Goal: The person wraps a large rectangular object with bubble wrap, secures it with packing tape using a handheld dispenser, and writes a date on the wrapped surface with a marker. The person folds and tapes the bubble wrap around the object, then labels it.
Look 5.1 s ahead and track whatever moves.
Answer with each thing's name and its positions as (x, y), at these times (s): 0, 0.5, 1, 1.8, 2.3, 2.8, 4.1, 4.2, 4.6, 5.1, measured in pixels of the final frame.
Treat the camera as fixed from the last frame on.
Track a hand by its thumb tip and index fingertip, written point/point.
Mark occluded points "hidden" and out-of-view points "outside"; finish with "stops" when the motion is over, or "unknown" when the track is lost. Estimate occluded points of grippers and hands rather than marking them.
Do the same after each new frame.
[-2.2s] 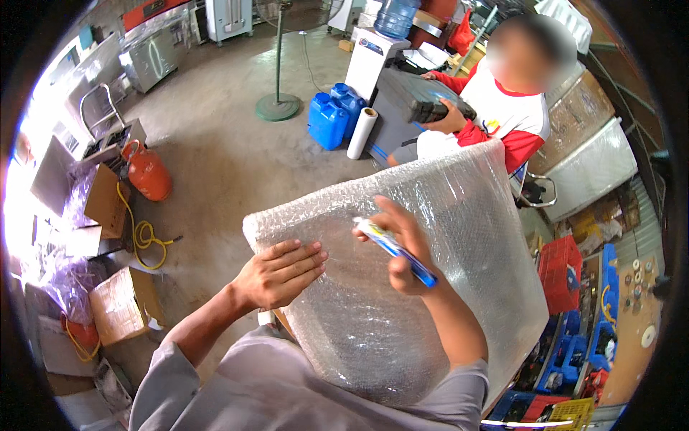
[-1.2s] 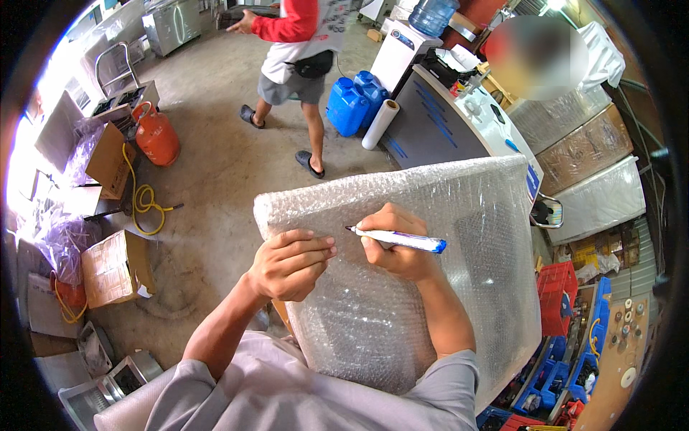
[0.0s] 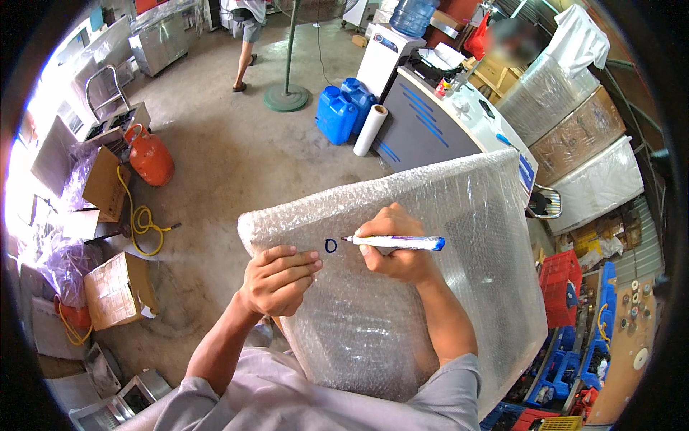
white and blue marker pen: (396, 242) (402, 238) (404, 236) (406, 234) (414, 231) (410, 233) (427, 229) stops
right hand: (363, 245)/(362, 238) (367, 245)/(367, 237) (369, 242)/(369, 236) (375, 238)/(374, 234) (382, 237)/(381, 232) (381, 239)/(380, 236) (396, 234)/(396, 228) (393, 237)/(394, 229) stops

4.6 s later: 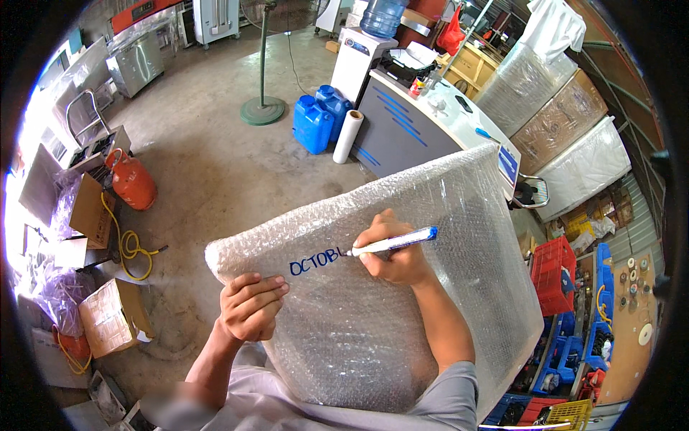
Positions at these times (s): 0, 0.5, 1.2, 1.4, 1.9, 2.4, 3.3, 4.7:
white and blue marker pen: (393, 244) (398, 239) (402, 244) (399, 244) (403, 239) (424, 225) (417, 236) (425, 232)
left hand: (270, 302)/(274, 305) (270, 302)/(275, 304) (269, 302)/(277, 304) (270, 301)/(277, 304) (269, 301)/(276, 304) (268, 302)/(276, 302) (348, 301)/(366, 276) (345, 301)/(366, 278)
right hand: (361, 253)/(361, 248) (363, 250)/(364, 244) (370, 249)/(371, 241) (368, 250)/(368, 243) (370, 246)/(372, 238) (395, 230)/(395, 222) (391, 241)/(391, 231) (398, 234)/(400, 226)

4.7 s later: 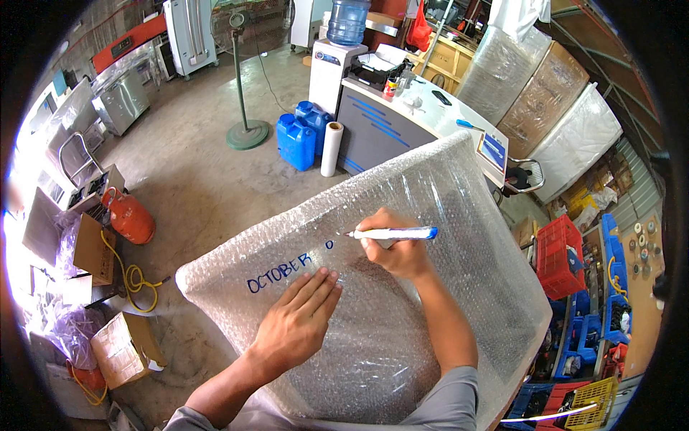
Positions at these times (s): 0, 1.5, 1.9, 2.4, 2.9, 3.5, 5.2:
white and blue marker pen: (392, 234) (397, 242) (414, 224) (403, 227) (409, 222) (420, 218) (437, 211)
right hand: (364, 240)/(364, 231) (372, 247)/(371, 238) (385, 231)/(384, 222) (377, 234)/(378, 225) (382, 230)/(382, 222) (393, 225)/(391, 216) (413, 210)/(412, 200)

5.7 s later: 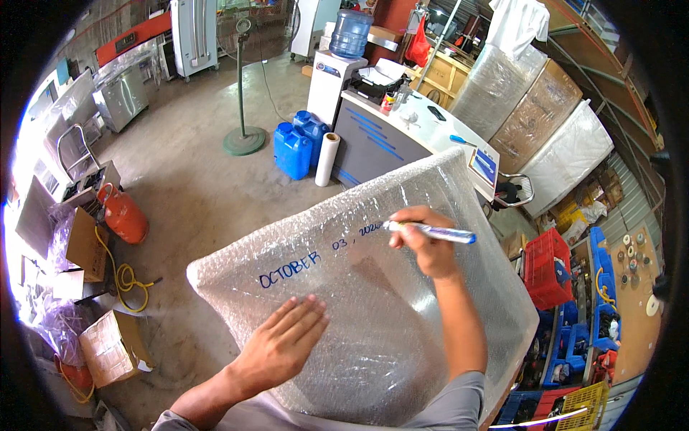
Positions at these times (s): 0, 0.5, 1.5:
white and blue marker pen: (428, 231) (377, 269) (372, 278)
right hand: (402, 230)/(395, 222) (347, 277)/(347, 268) (344, 286)/(344, 278)

